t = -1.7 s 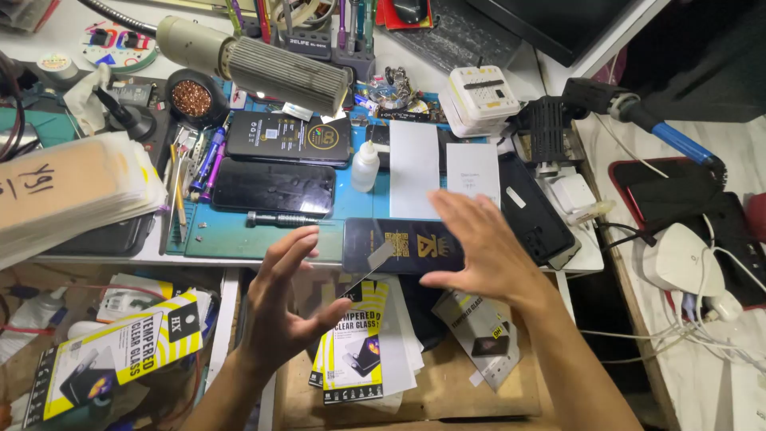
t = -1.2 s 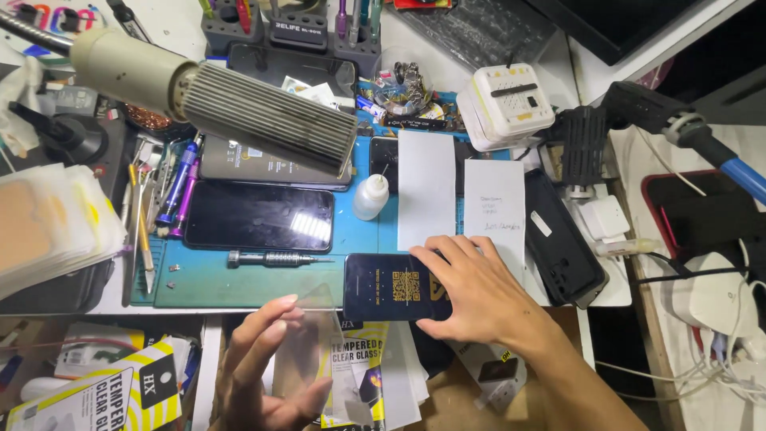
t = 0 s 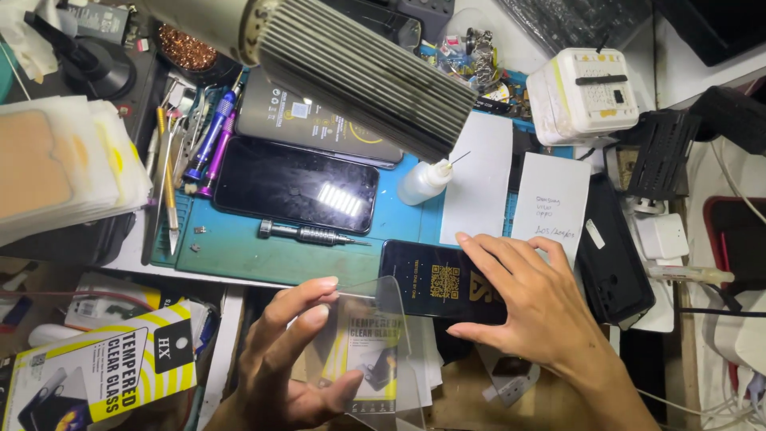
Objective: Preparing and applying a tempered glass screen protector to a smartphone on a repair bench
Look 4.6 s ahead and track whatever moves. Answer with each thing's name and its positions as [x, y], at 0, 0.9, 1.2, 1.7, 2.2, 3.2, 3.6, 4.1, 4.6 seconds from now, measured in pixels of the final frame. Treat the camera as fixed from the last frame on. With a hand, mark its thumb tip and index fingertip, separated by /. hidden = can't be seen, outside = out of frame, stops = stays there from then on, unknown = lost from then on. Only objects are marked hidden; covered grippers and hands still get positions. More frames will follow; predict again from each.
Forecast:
smartphone with gold logo and QR code on screen: [445, 283] [445, 281] [450, 284] [450, 284] [452, 288] [507, 368] [482, 389] [460, 358] [451, 348]
clear tempered glass screen protector: [365, 353] [341, 334] [360, 344] [352, 330] [399, 331] [431, 299] [406, 294] stops
left hand: [357, 375]/[318, 316] [332, 364]/[289, 306] [345, 390]/[305, 314] [350, 381]/[308, 314] [385, 381]/[362, 326] [404, 353]/[391, 306] [411, 389]/[433, 347] outside/[420, 358] outside/[411, 345]
right hand: [450, 331]/[461, 238] [470, 304]/[439, 259] [537, 347]/[551, 322] [499, 336]/[452, 334] [498, 326]/[475, 318] [584, 394]/[568, 342] [557, 394]/[549, 336] [552, 357]/[508, 328] [508, 372]/[485, 312]

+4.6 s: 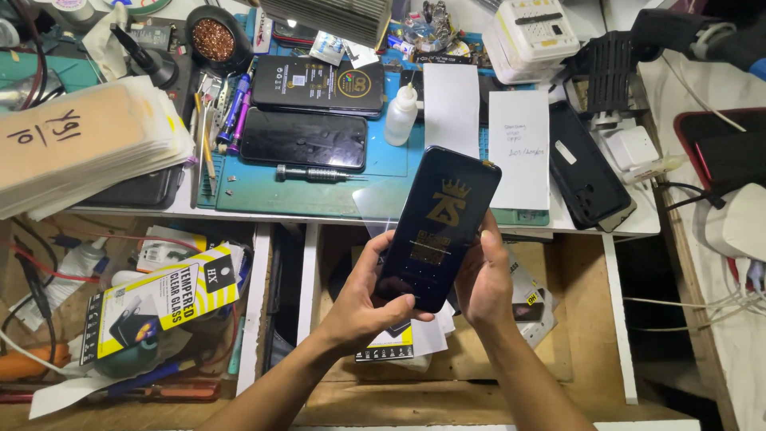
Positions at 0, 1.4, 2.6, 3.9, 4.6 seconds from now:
left hand: [413, 298]/[405, 237] [405, 290]/[393, 226] [406, 295]/[392, 227] [396, 302]/[400, 231] [406, 297]/[399, 233]
right hand: [481, 234]/[460, 198] [458, 261]/[449, 201] [459, 264]/[448, 198] [467, 257]/[453, 203] [465, 258]/[453, 202]

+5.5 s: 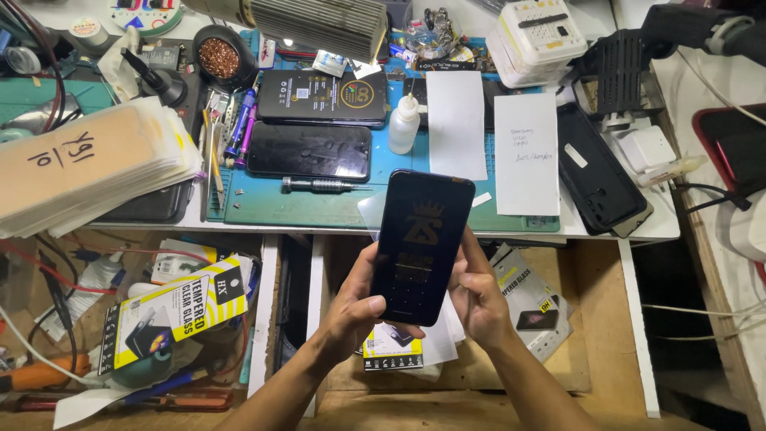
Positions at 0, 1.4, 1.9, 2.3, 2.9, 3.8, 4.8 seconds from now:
smartphone with gold logo and QR code on screen: [421, 248] [373, 221] [373, 222] [377, 223] [412, 242] stops
left hand: [385, 300]/[401, 244] [354, 287]/[342, 213] [366, 293]/[334, 200] [373, 299]/[338, 205] [395, 326]/[375, 220] stops
right hand: [457, 277]/[451, 215] [427, 282]/[419, 224] [429, 276]/[413, 222] [419, 287]/[418, 223] [425, 294]/[436, 209] [415, 308]/[444, 211] [400, 311]/[453, 213]

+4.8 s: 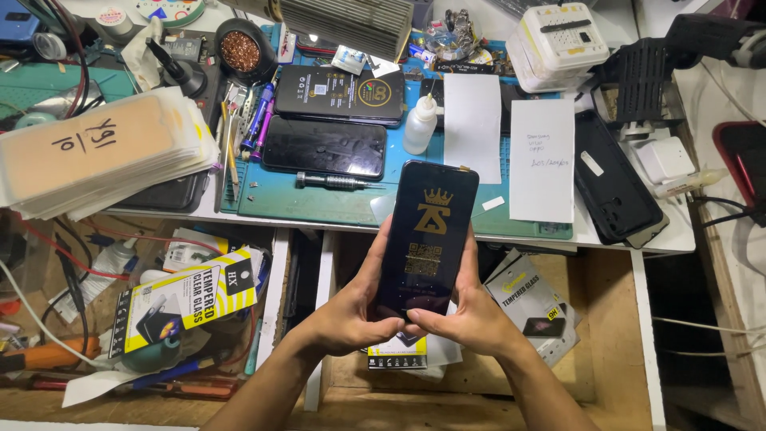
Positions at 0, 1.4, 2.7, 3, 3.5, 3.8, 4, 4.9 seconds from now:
left hand: [406, 324]/[393, 217] [408, 316]/[387, 214] [408, 309]/[386, 215] [407, 314]/[386, 218] [406, 312]/[386, 218] [407, 316]/[387, 220] [404, 317]/[387, 220] [388, 312]/[384, 221]
right hand: [411, 312]/[468, 217] [445, 306]/[460, 214] [445, 308]/[459, 217] [446, 312]/[457, 215] [449, 315]/[458, 214] [450, 315]/[457, 211] [432, 309]/[461, 214] [406, 305]/[457, 217]

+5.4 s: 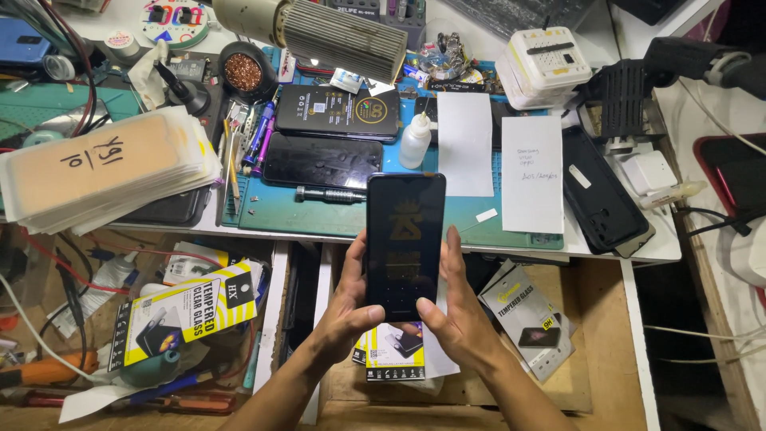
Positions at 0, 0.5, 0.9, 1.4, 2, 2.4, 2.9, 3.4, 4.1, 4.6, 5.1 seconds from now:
smartphone with gold logo and QR code on screen: [403, 247] [360, 224] [403, 251] [408, 254] [445, 259] [510, 241] [552, 244] [523, 246] [496, 261] [501, 261] [503, 261]
clear tempered glass screen protector: hidden [455, 223] [455, 223] [455, 223] [455, 223] [455, 223] [464, 226] [458, 273] [538, 281] [537, 278] [529, 273]
left hand: [382, 311]/[376, 226] [340, 290]/[330, 212] [367, 303]/[372, 230] [375, 306]/[380, 231] [366, 277]/[377, 216] [435, 227]/[443, 206] [422, 264]/[425, 220] [427, 313]/[404, 257] [499, 320]/[491, 279] stops
right hand: [421, 300]/[454, 230] [456, 311]/[439, 259] [466, 283]/[467, 234] [455, 300]/[476, 228] [526, 250]/[442, 227] [612, 257]/[523, 206] [648, 272]/[560, 209] [603, 273]/[531, 227] [542, 287]/[503, 242] [511, 282]/[502, 237] [512, 279]/[506, 235]

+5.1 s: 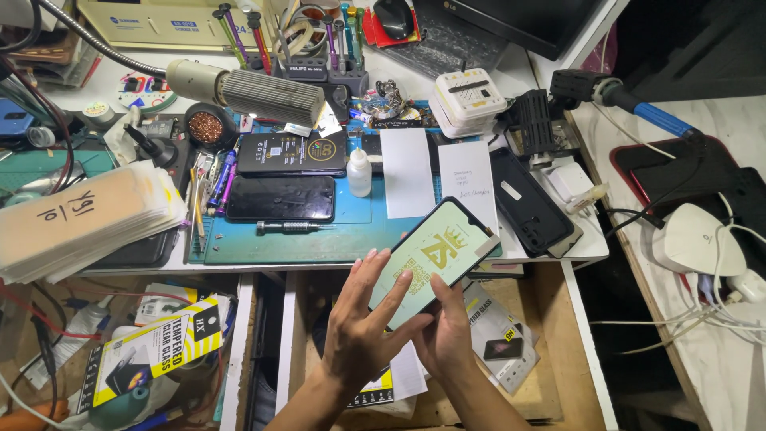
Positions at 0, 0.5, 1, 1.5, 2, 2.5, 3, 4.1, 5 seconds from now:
smartphone with gold logo and QR code on screen: [430, 263] [432, 260] [444, 254] [442, 253] [443, 256] [442, 257] [439, 257] [440, 258] [451, 249]
clear tempered glass screen protector: [433, 265] [434, 261] [438, 252] [434, 247] [442, 249] [443, 249] [443, 250] [444, 250] [443, 242]
left hand: [429, 314]/[411, 275] [399, 312]/[382, 262] [381, 296]/[380, 272] [377, 297]/[380, 279] [378, 301]/[376, 283] [377, 301]/[377, 283] [374, 303]/[372, 286] [375, 304]/[372, 286] [381, 300]/[394, 290]
right hand: [435, 277]/[434, 241] [435, 273]/[440, 239] [450, 264]/[454, 228] [446, 261]/[446, 225] [449, 263]/[453, 227] [449, 263]/[450, 227] [450, 262]/[444, 227] [449, 262]/[445, 230] [461, 255]/[452, 225]

